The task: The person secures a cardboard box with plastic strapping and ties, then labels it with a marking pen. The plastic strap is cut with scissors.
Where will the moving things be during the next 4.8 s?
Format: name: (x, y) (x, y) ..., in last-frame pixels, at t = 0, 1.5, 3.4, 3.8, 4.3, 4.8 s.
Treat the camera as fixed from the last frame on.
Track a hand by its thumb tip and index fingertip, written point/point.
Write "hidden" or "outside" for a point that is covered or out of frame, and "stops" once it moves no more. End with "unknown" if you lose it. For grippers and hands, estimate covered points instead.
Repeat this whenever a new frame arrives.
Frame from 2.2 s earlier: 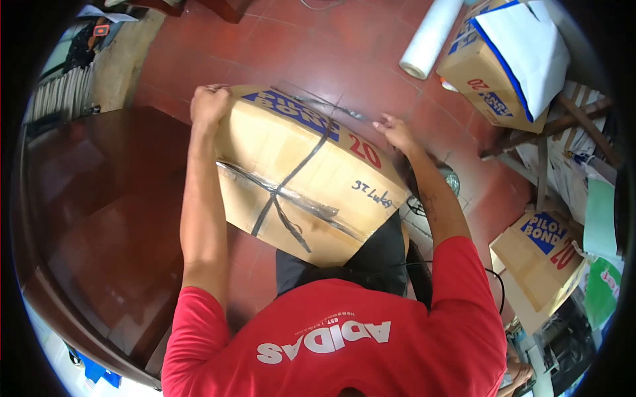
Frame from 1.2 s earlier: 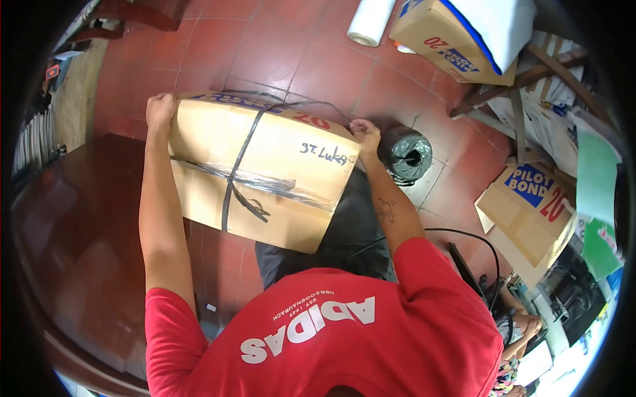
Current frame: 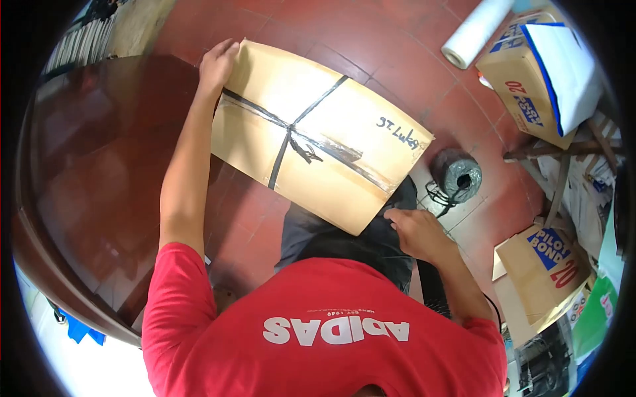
strapped cardboard box marked St. Lukes: (313, 137) (299, 149) stops
black plastic strap: (291, 129) (247, 206) hidden (271, 160) (270, 159) (273, 148)
yellow and gray scissors: hidden hidden hidden (342, 257) (270, 208) (237, 179)
left hand: (238, 47)/(238, 44) (264, 135)/(276, 137) unknown
right hand: (402, 228)/(390, 214) (341, 178)/(345, 167) unknown

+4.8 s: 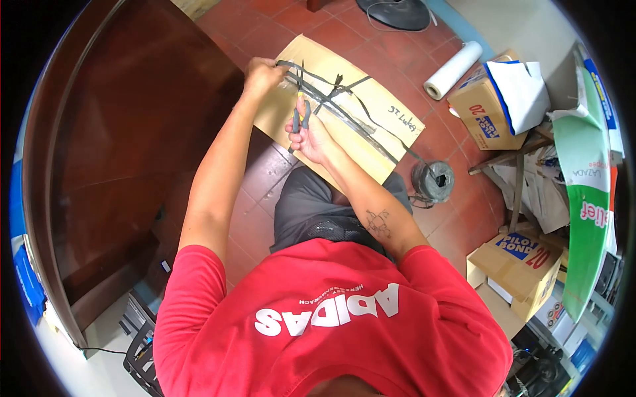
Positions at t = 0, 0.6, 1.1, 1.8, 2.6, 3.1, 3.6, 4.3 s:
strapped cardboard box marked St. Lukes: (333, 109) (329, 116) (326, 125) stops
black plastic strap: (324, 98) (327, 100) (362, 104) (299, 105) (326, 91) (320, 98) (322, 97) (325, 100)
yellow and gray scissors: (300, 101) (331, 172) (449, 217) (442, 210) (427, 215) stops
left hand: (287, 67)/(282, 73) (258, 63)/(257, 75) (478, 108)/(482, 108) (330, 99)/(322, 79) (306, 88)/(313, 91) (304, 98)/(311, 97) (309, 94)/(315, 97) (317, 98)/(319, 98)
right hand: (304, 97)/(292, 124) (341, 166)/(348, 172) (445, 211)/(441, 219) (428, 206)/(429, 209) (414, 123)/(421, 133) (313, 95)/(314, 93) (316, 81)/(317, 82) (319, 87)/(314, 85)

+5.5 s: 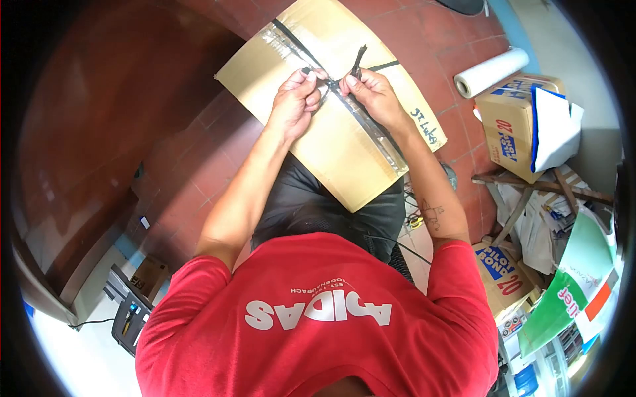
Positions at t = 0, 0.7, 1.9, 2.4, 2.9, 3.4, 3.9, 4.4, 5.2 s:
black plastic strap: (333, 84) (343, 86) (346, 85) (342, 84) (349, 86) (349, 87) (348, 82) (342, 91) (334, 85)
left hand: (312, 73)/(321, 74) (336, 85)/(327, 91) (338, 87)/(326, 89) (341, 94)/(327, 95) (343, 92)/(328, 94) (342, 93)/(328, 95) (333, 93)/(329, 94) (337, 94)/(330, 95) (327, 87)/(328, 96)
right hand: (347, 77)/(343, 88) (354, 88)/(354, 92) (354, 86)/(357, 90) (338, 53)/(336, 53) (363, 87)/(363, 79) (370, 97)/(364, 88) (338, 96)/(340, 98) (350, 95)/(354, 94) (339, 85)/(337, 79)

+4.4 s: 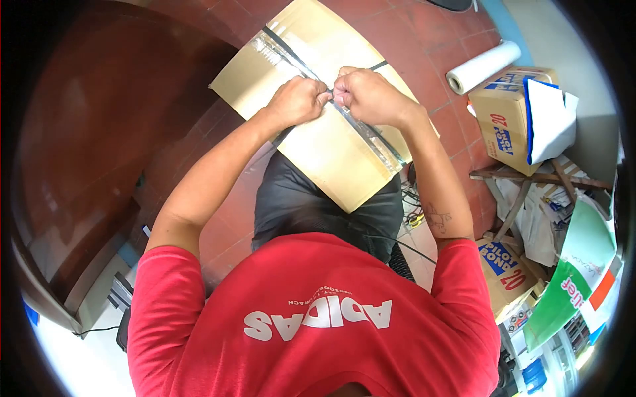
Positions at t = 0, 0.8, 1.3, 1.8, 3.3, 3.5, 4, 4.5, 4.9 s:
left hand: (328, 97)/(321, 99) (317, 91)/(319, 99) (324, 78)/(323, 79) (324, 90)/(334, 71) (325, 101)/(332, 98) (326, 99)/(330, 100) (331, 98)/(329, 98) (307, 79)/(301, 76) (312, 65)/(318, 73)
right hand: (339, 97)/(344, 96) (330, 88)/(327, 82) (327, 87)/(323, 98) (333, 85)/(325, 92) (339, 106)/(345, 86) (331, 113)/(341, 104) (335, 103)/(337, 101) (347, 103)/(350, 103) (346, 81)/(339, 91)

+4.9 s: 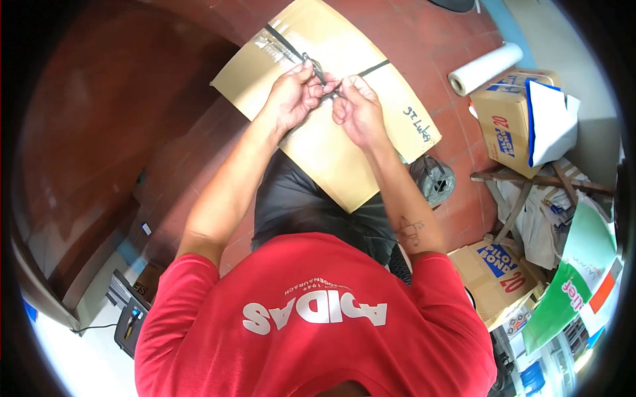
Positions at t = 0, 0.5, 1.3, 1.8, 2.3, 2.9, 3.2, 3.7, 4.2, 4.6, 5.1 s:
black plastic strap: (329, 90) (328, 88) (336, 85) (335, 80) (336, 87) (340, 95) (343, 90) (338, 86) (339, 84) (336, 89) (332, 88)
left hand: (313, 64)/(320, 71) (321, 65)/(323, 74) (333, 61)/(339, 62) (327, 68)/(335, 67) (326, 88)/(331, 90) (333, 93)/(331, 90) (334, 89)/(333, 86) (328, 88)/(324, 91) (328, 87)/(330, 84) (318, 88)/(322, 82) (321, 80)/(320, 78)
right hand: (348, 79)/(341, 90) (333, 88)/(333, 94) (338, 81)/(336, 88) (342, 82)/(341, 90) (328, 80)/(335, 79) (342, 93)/(342, 87) (346, 90)/(345, 87) (354, 77)/(352, 74) (337, 91)/(336, 87) stops

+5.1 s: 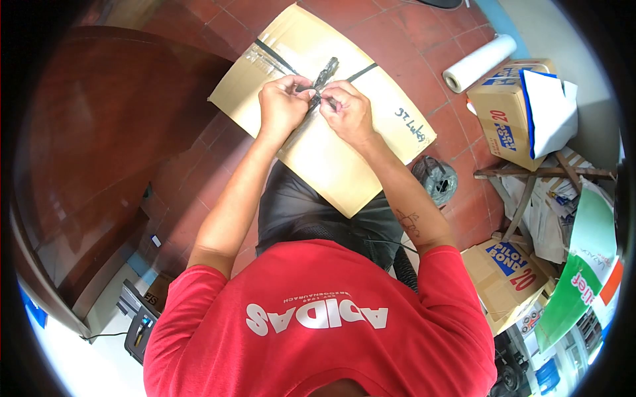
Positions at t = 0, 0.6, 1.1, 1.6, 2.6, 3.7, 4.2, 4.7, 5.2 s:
strapped cardboard box marked St. Lukes: (322, 105) (322, 105) (322, 105) (322, 105) (343, 116) (448, 120) (420, 100) (449, 92) (443, 88)
black plastic strap: (317, 95) (321, 98) (321, 97) (322, 100) (313, 95) (422, 73) stops
left hand: (310, 89)/(309, 87) (316, 96)/(320, 98) (314, 96)/(316, 97) (298, 86)/(300, 86) unknown
right hand: (325, 101)/(324, 95) (327, 100)/(330, 95) (322, 103)/(326, 99) (336, 114)/(340, 112) (312, 131)/(323, 117) (489, 129)/(494, 123) (485, 152)/(475, 148) (519, 113)/(511, 111) (471, 211)/(468, 208)

